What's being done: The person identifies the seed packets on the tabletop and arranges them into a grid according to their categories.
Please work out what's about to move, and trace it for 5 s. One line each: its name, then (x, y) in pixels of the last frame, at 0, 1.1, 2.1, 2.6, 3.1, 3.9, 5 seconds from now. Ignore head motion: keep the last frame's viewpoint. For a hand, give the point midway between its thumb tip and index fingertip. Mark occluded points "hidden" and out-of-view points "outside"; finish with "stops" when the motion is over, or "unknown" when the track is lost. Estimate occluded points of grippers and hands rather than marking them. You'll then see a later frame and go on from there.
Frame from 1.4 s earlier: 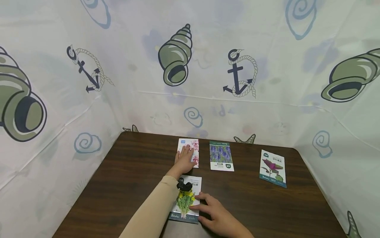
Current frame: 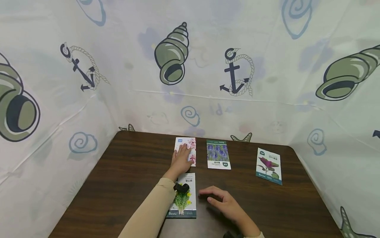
seed packet with purple leaves: (269, 166) (269, 166) (269, 165) (269, 167) (268, 166) (265, 166) (256, 171)
right hand: (199, 194) (240, 165) (265, 163) (268, 164) (262, 165) (258, 167) (252, 170)

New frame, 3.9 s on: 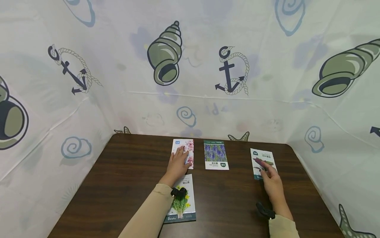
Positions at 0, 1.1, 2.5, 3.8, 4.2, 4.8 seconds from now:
seed packet with purple leaves: (264, 165) (254, 171) (254, 177) (248, 185) (245, 189) (240, 193)
right hand: (256, 166) (250, 170) (245, 173) (239, 175) (236, 179) (232, 182)

